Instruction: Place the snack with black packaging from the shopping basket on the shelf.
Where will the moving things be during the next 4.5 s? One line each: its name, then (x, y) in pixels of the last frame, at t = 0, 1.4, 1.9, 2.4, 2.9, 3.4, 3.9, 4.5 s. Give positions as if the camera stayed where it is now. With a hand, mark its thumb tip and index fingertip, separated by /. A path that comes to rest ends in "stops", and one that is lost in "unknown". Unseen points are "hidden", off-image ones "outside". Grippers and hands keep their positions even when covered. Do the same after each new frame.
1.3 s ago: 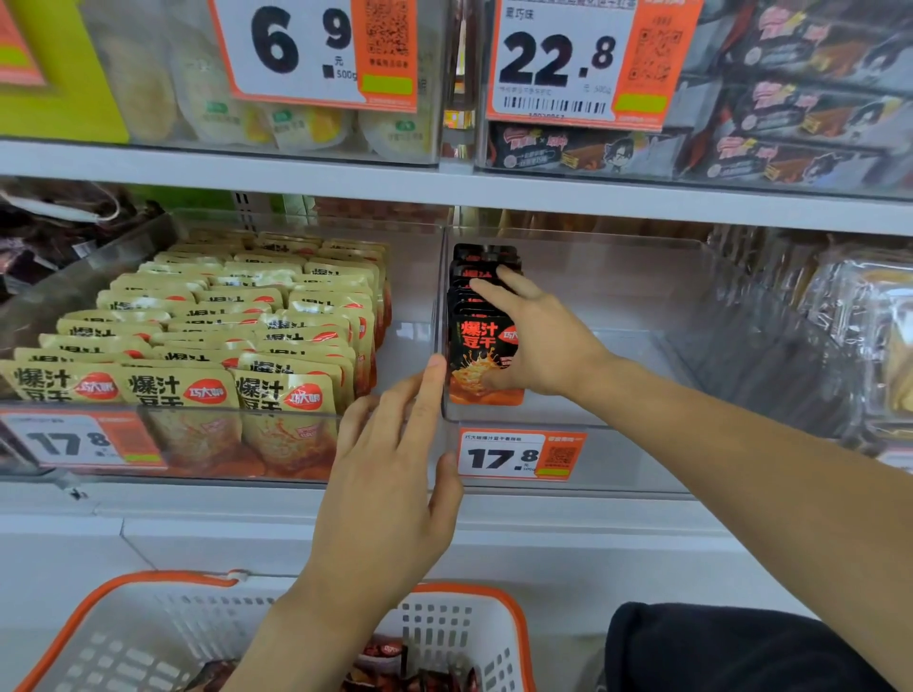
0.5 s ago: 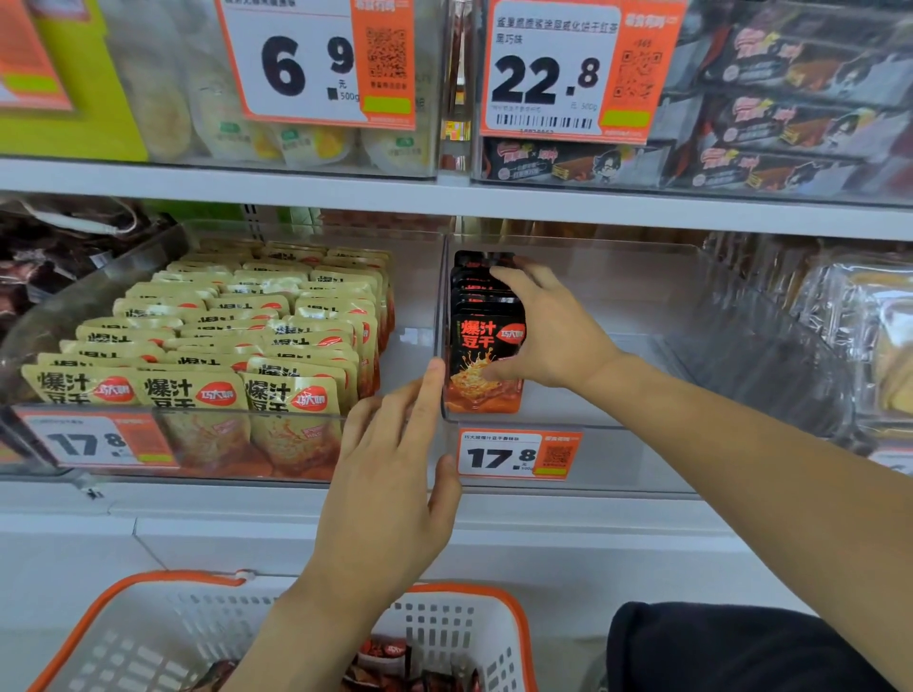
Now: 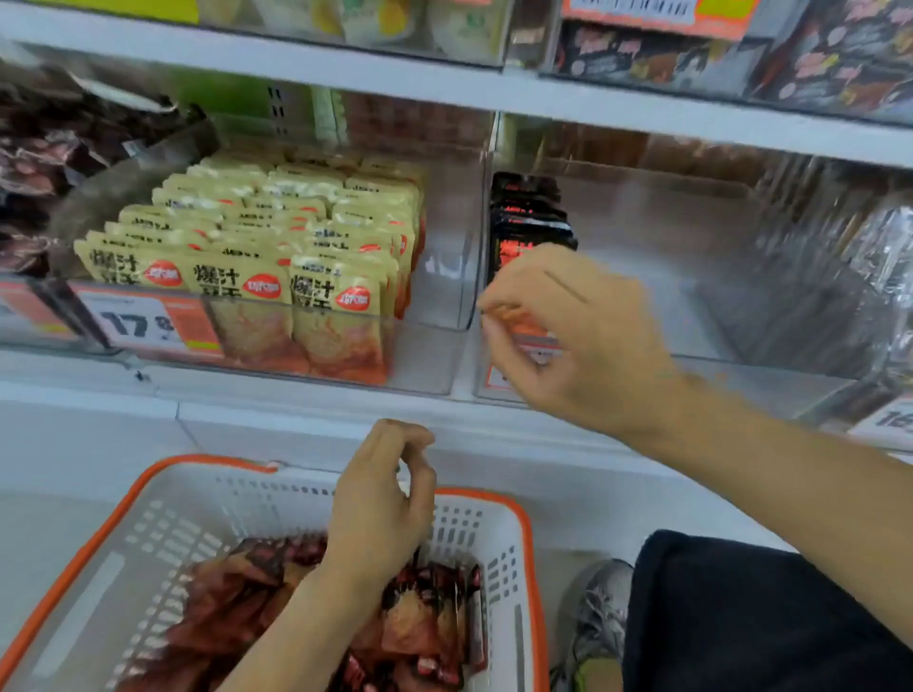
black and orange snack packet: hidden (389, 661) (468, 454) (537, 288) (520, 298) (520, 300) (521, 293) (528, 285)
left hand: (423, 451)/(433, 438) (380, 664)/(367, 681) (409, 468)/(407, 462) (512, 347)/(482, 264) (477, 369)/(480, 274) (485, 360)/(475, 276) (482, 359)/(480, 273) outside/(350, 682)
right hand: (498, 306)/(490, 301) (416, 646)/(413, 582) (473, 480)/(456, 378) (553, 298)/(554, 260) (538, 301)/(542, 250) (534, 313)/(545, 253) (538, 295)/(552, 235) (433, 620)/(423, 590)

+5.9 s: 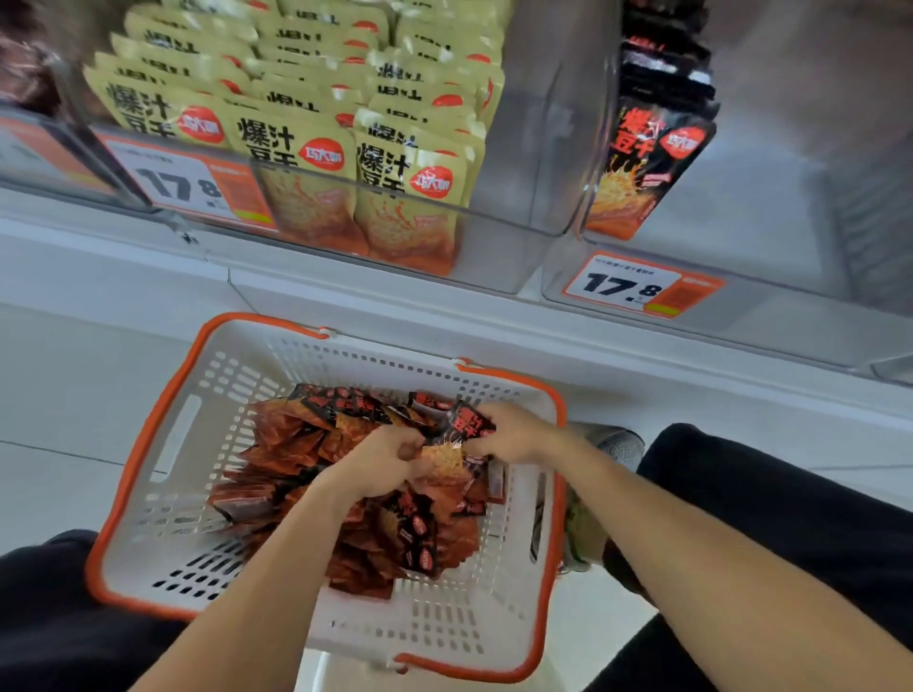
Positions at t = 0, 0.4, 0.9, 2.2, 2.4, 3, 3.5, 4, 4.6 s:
black and orange snack packet: (454, 451) (666, 270) (650, 202) (653, 173) (653, 173) (653, 173) (653, 173) (653, 173) hidden
black and orange snack packet: hidden hidden hidden hidden hidden (412, 521) (447, 430) (709, 186) (647, 199)
left hand: (432, 461)/(421, 460) (593, 325)/(584, 293) (584, 273)/(562, 184) (452, 423)/(453, 418) (393, 511)/(380, 497) (392, 524)/(393, 505) (448, 434)/(451, 424) (612, 244)/(612, 129) (600, 278)/(597, 180)
right hand: (463, 450)/(466, 431) (725, 281)/(722, 258) (681, 192)/(684, 157) (487, 368)/(483, 344) (457, 461)/(449, 441) (418, 519)/(424, 513) (462, 410)/(459, 397) (788, 135)/(787, 120) (672, 169)/(679, 157)

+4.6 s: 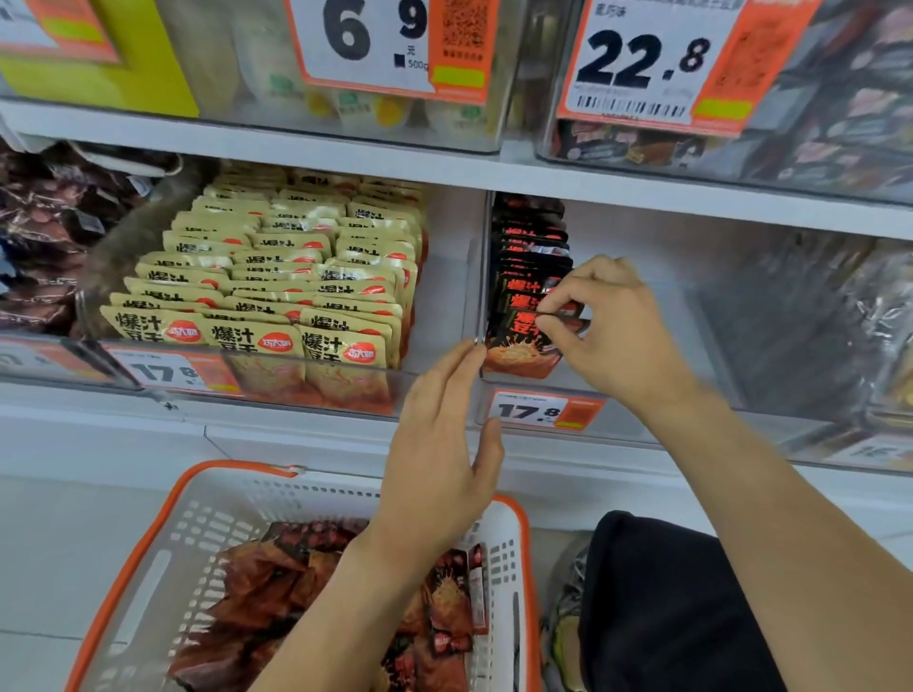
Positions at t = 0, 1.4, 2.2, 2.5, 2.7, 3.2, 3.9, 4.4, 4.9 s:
black and orange snack packet: hidden (409, 682) (447, 530) (476, 443) (545, 329) (534, 345) (527, 348) (527, 342) (531, 336)
left hand: (493, 412)/(476, 341) (388, 685)/(385, 652) (431, 541)/(432, 540) (449, 465)/(450, 454) (449, 421)/(429, 362) (446, 427)/(455, 370) (441, 427)/(456, 369) (446, 432)/(457, 369) (399, 523)/(406, 503)
right hand: (541, 321)/(543, 313) (420, 677)/(424, 664) (466, 491)/(444, 499) (484, 413)/(463, 392) (593, 303)/(590, 265) (553, 329)/(552, 313) (537, 336)/(546, 308) (536, 326)/(549, 298) (430, 441)/(431, 425)

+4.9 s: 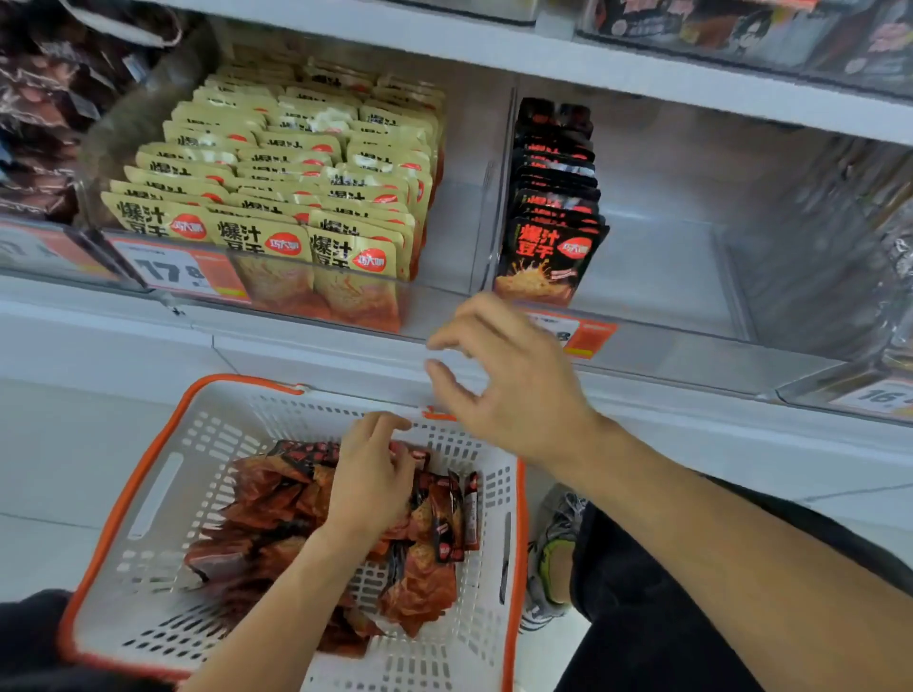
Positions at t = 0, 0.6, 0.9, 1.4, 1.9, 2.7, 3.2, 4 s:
black and orange snack packet: hidden hidden (420, 531) (412, 547) (451, 458) (540, 265) (536, 269) (526, 274)
left hand: (400, 443)/(408, 426) (373, 559)/(367, 539) (411, 545)/(401, 531) (397, 556)/(392, 550) (427, 462)/(423, 453) (475, 331)/(474, 270) (468, 334)/(475, 276) (440, 358)/(453, 331)
right hand: (437, 354)/(438, 338) (435, 526)/(446, 479) (434, 538)/(431, 502) (426, 553)/(429, 526) (465, 424)/(463, 415) (579, 242)/(580, 238) (563, 250)/(564, 242) (530, 251)/(525, 245)

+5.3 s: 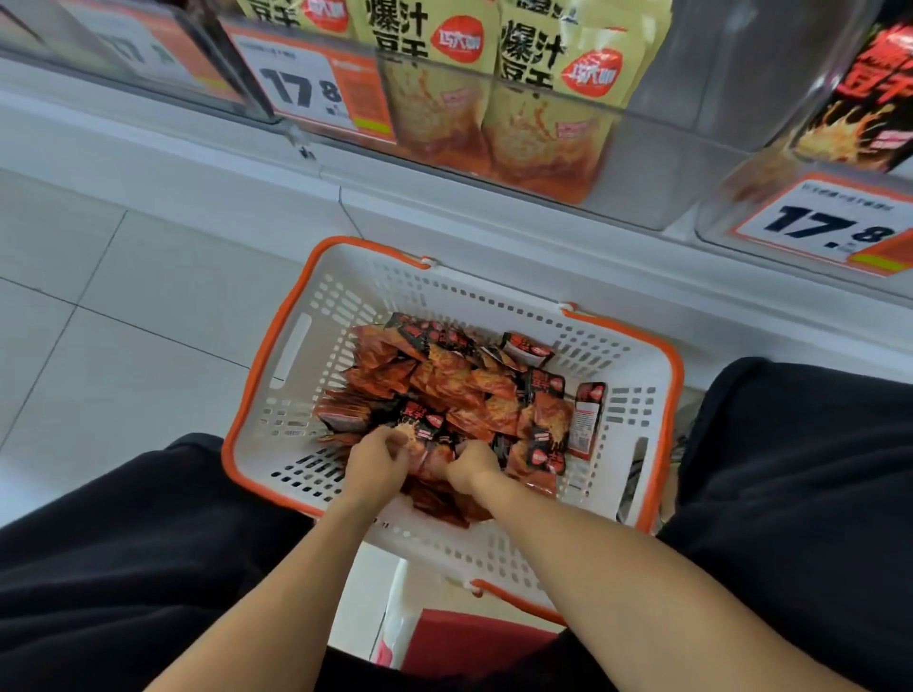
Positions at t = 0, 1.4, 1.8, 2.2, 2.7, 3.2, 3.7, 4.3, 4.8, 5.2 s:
black and orange snack packet: (424, 444) outside (843, 118) (828, 132) (873, 114) (903, 120) (903, 120) (903, 120) hidden hidden
black and orange snack packet: hidden hidden hidden hidden hidden hidden (519, 430) (525, 360) (904, 67) outside
left hand: (404, 451)/(406, 442) (805, 175)/(819, 86) (747, 180)/(792, 132) (725, 195)/(758, 218) (712, 208)/(761, 185) (477, 449)/(460, 428) (500, 449)/(488, 453) (505, 378)/(502, 387) (633, 225)/(628, 252) (778, 214)/(788, 87)
right hand: (432, 468)/(452, 468) outside outside outside outside (548, 433)/(553, 425) (516, 455)/(518, 423) (532, 402)/(552, 392) unknown

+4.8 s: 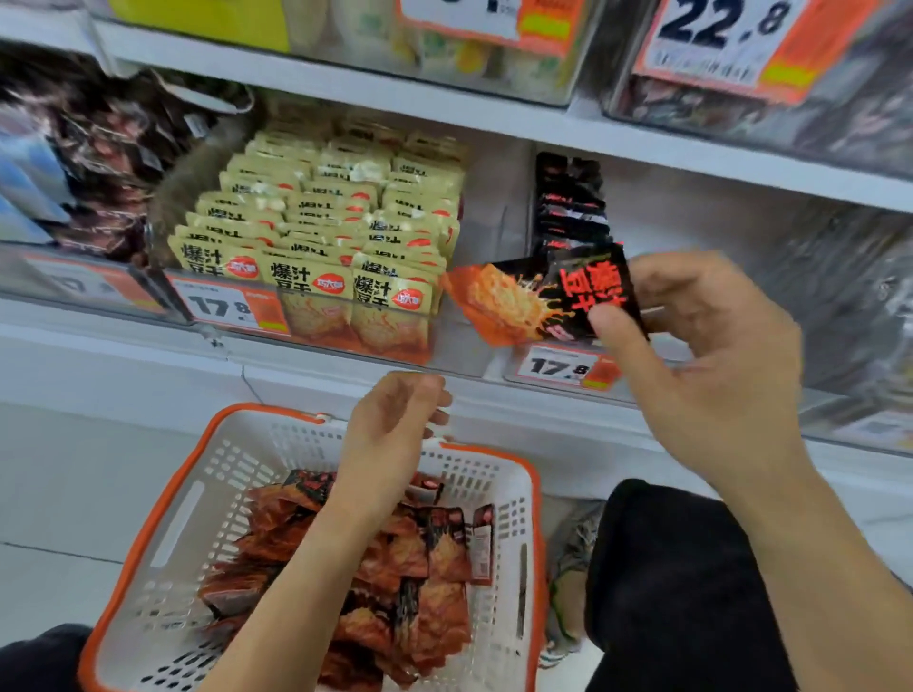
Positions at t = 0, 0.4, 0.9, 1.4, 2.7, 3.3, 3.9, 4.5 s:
black and orange snack packet: (542, 297) (584, 303) (559, 319) (572, 316) (572, 316) hidden hidden hidden
black and orange snack packet: hidden hidden hidden hidden (451, 502) (626, 292) (576, 323) (574, 326)
left hand: (441, 376)/(446, 391) (515, 363)/(502, 304) (512, 384)/(502, 316) (361, 546)/(352, 531) (420, 469)/(425, 463) (523, 356)/(507, 295) (515, 378)/(505, 306) (510, 375)/(508, 306)
right hand: (598, 307)/(620, 276) (614, 287)/(615, 258) (572, 315)/(586, 289) (436, 528)/(427, 524) (470, 513)/(469, 499) (663, 274)/(670, 251) (594, 309)/(583, 298) (596, 292)/(599, 272)

